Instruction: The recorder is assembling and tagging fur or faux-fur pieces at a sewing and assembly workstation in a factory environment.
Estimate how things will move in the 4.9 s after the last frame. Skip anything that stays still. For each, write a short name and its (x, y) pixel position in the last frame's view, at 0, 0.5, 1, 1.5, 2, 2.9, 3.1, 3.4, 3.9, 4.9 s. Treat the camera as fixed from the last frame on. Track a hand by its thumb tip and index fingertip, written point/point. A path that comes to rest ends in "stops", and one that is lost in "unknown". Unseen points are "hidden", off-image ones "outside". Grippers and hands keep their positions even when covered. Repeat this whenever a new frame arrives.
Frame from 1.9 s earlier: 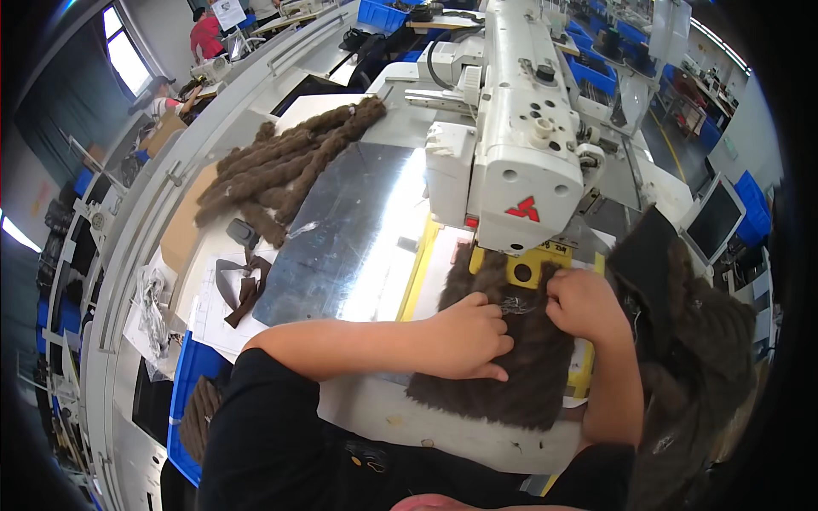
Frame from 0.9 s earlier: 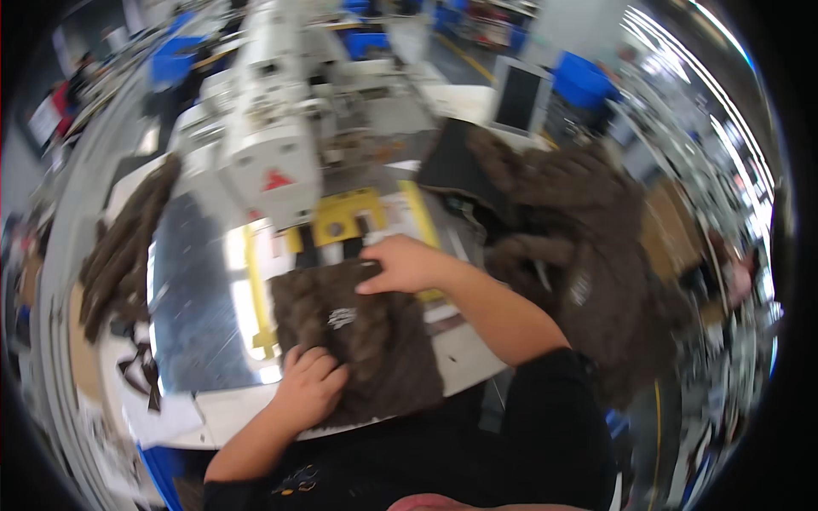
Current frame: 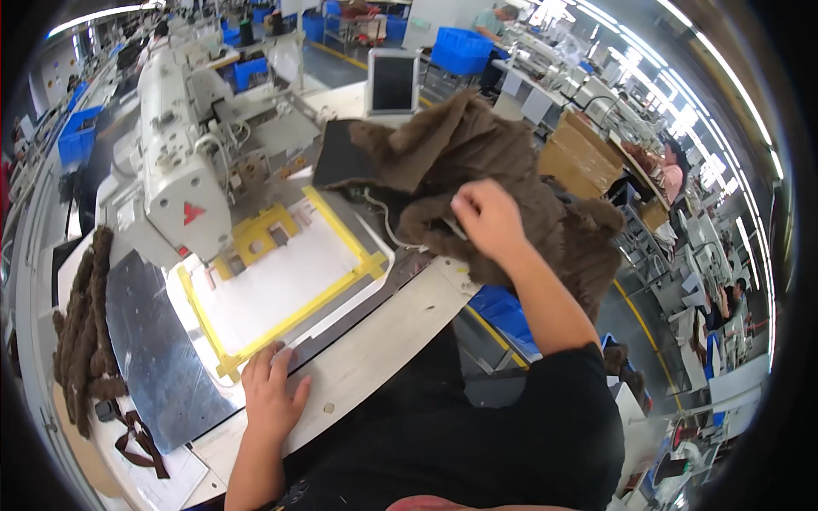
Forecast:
left hand: (304, 383)/(290, 353) (314, 380)/(288, 344) (327, 408)/(291, 391) (486, 499)/(491, 500) (508, 510)/(503, 506) outside outside outside outside outside
right hand: (457, 205)/(465, 197) (430, 320)/(416, 288) (420, 327)/(402, 288) (407, 311)/(386, 282) (407, 307)/(385, 280) (430, 312)/(419, 273) (436, 320)/(427, 281) (428, 316)/(431, 280) (431, 320)/(431, 282) (414, 378)/(427, 371)

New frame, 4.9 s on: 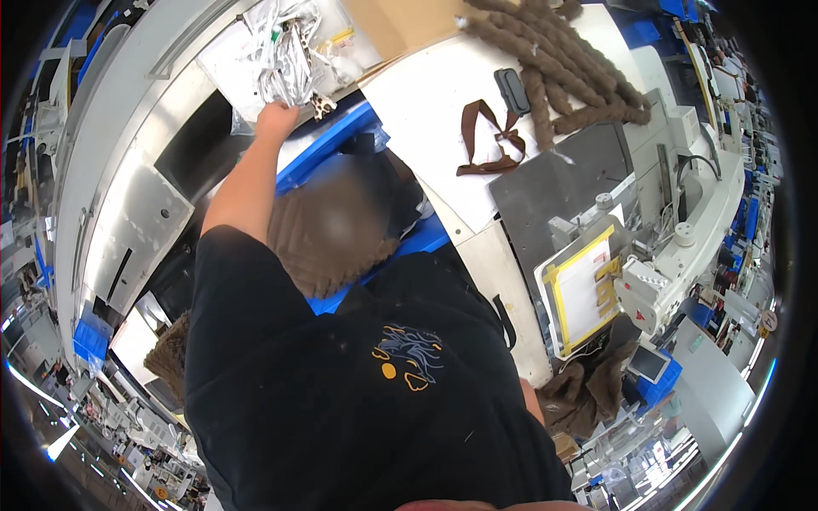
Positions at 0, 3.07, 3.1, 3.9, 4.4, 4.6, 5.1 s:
brown fur bag panel with handle: (605, 383) (605, 383) (605, 383) (605, 383) (613, 387) (636, 410) (608, 355)
long white fabric strip: (284, 83) (543, 310) (540, 307) (526, 280) (523, 293) stops
left hand: (294, 109)/(284, 111) (458, 17)/(438, 12) (459, 22)/(440, 15) (454, 22)/(447, 11) (565, 288)/(570, 279) (610, 299)/(596, 300) (634, 309)/(619, 307)
right hand: (506, 368)/(503, 371) (573, 425)/(568, 429) (570, 425)/(565, 429) (566, 401)/(567, 400) (621, 385)/(616, 382) (638, 421)/(637, 413) (576, 398)/(576, 391)

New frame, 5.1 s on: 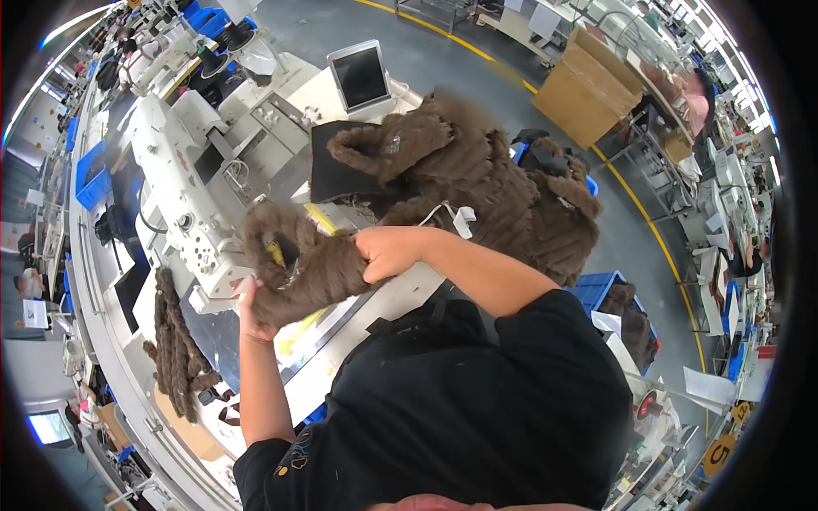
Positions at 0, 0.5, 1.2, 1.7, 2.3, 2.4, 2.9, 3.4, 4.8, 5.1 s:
brown fur bag panel with handle: (304, 268) (303, 334) (312, 319) (251, 340) (256, 345) (248, 353) (204, 363) (206, 382) stops
brown fur panels with black tabs: (415, 147) (415, 147) (367, 160) (377, 163) (351, 160) (360, 145) (373, 136) (334, 238) (260, 334) (274, 322)
left hand: (245, 279)/(271, 262) (226, 315)/(247, 307) (283, 356)/(272, 337) (230, 388)/(214, 377) (237, 371)/(232, 377) (230, 379)/(224, 380) (182, 394)/(176, 387) (201, 350)/(190, 346) (218, 363)/(211, 316) (214, 316)/(217, 311)
right hand: (377, 279)/(375, 275) (339, 272)/(312, 256) (356, 131)/(358, 123) (379, 122)/(375, 122) (390, 131)/(368, 119) (396, 128)/(368, 112) (382, 147)/(367, 91) (361, 228)/(300, 205) (282, 283)/(274, 295) (303, 255)/(294, 254)

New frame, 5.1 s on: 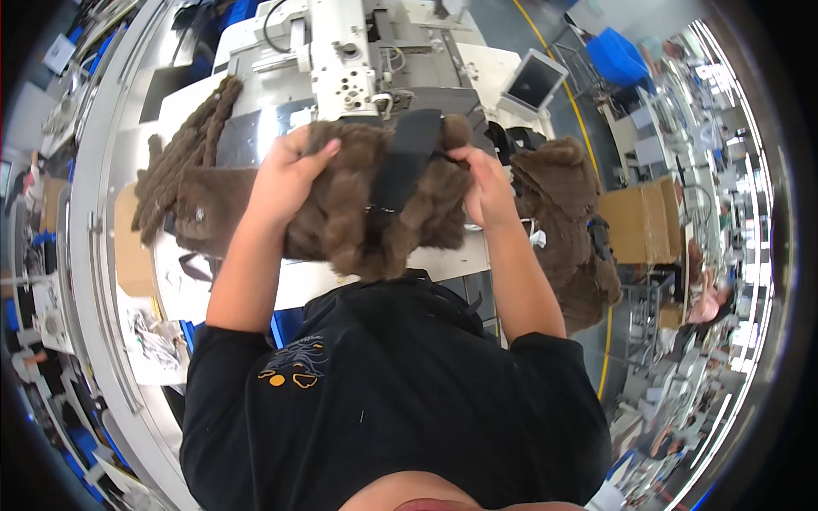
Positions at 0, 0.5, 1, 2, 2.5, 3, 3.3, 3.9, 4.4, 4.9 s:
brown fur panels with black tabs: (381, 198) (387, 186) (388, 198) (390, 209) (350, 231) (383, 232) (383, 226) (374, 226) stops
left hand: (341, 145)/(344, 144) (315, 147)/(341, 162) (358, 222)/(352, 148) (337, 202)/(327, 182) (322, 163)/(332, 159) (345, 182)/(347, 182) (353, 220)/(349, 215) (264, 223)/(251, 223) (189, 218)/(184, 221) (174, 196)/(170, 190)
right hand: (457, 166)/(447, 158) (462, 189)/(466, 173) (479, 162)/(484, 136) (488, 194)/(488, 171) (440, 222)/(438, 185) (427, 197)/(425, 185) (424, 212)/(419, 196) (434, 231)/(438, 239) (431, 232)/(433, 239) (529, 208)/(540, 205)

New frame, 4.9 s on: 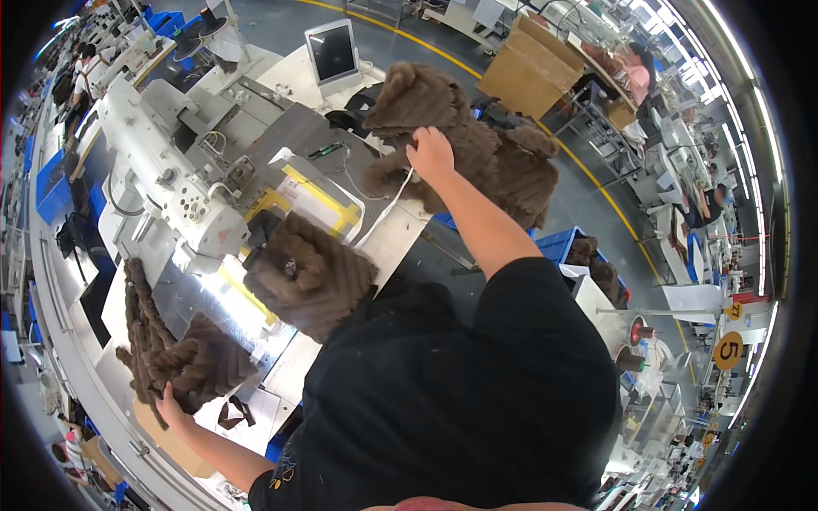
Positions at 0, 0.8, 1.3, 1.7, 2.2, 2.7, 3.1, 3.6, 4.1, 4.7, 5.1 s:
brown fur bag panel with handle: (202, 363) (192, 347) (180, 339) (180, 339) (180, 339) (180, 339) hidden hidden hidden hidden hidden
brown fur bag panel with handle: (415, 102) (418, 95) (399, 60) (294, 235) (205, 377) (166, 344) (191, 345) stops
black-backed brown fur panels: hidden (429, 99) (401, 35) (328, 191) (366, 132) (357, 166) (344, 193) (270, 242) (307, 274) stops
left hand: (165, 382)/(160, 379) (208, 382)/(210, 376) (252, 287)/(249, 287) (296, 200)/(278, 210) (159, 393)/(153, 382) (179, 371)/(176, 372) (224, 363)/(238, 362) (211, 273)/(256, 242) (311, 324)/(306, 321) (261, 288)/(261, 289) (279, 281)/(278, 278)
right hand: (410, 150)/(416, 139) (398, 107)/(400, 106) (419, 27)/(430, 27) (322, 158)/(338, 150) (390, 86)/(392, 79) (386, 115)/(394, 112) (367, 142)/(367, 131) (309, 187)/(288, 178) (363, 236)/(343, 220) (311, 225)/(312, 221) (311, 213)/(317, 206)

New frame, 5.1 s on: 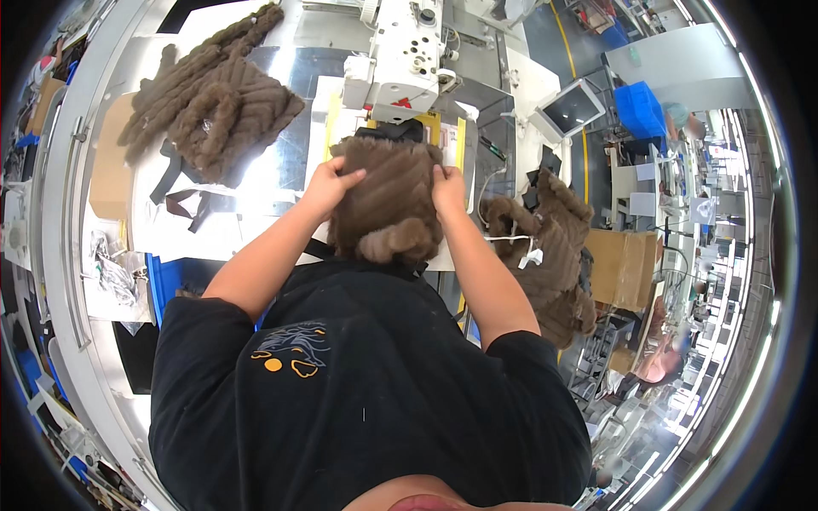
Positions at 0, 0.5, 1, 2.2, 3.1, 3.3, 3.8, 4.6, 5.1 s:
brown fur bag panel with handle: hidden hidden hidden (236, 128) (382, 225) (386, 210) (397, 207) (394, 200) (394, 200)
brown fur bag panel with handle: (236, 119) (236, 119) (233, 127) (236, 118) (386, 222) (388, 204) (399, 204) (397, 196) (397, 196)
left hand: (362, 174)/(361, 170) (356, 161)/(348, 164) (191, 156)/(191, 168) (199, 134)/(200, 135) (371, 154)/(377, 149) (387, 151)/(387, 143) (408, 163)/(408, 135) (388, 217)/(407, 179) (377, 213)/(396, 174)
right hand: (436, 166)/(442, 167) (393, 198)/(390, 165) (401, 200)/(395, 165) (392, 200)/(390, 166) (382, 202)/(389, 172) (406, 183)/(400, 172) (417, 217)/(410, 201) (525, 249)/(535, 243) (538, 246)/(548, 243)

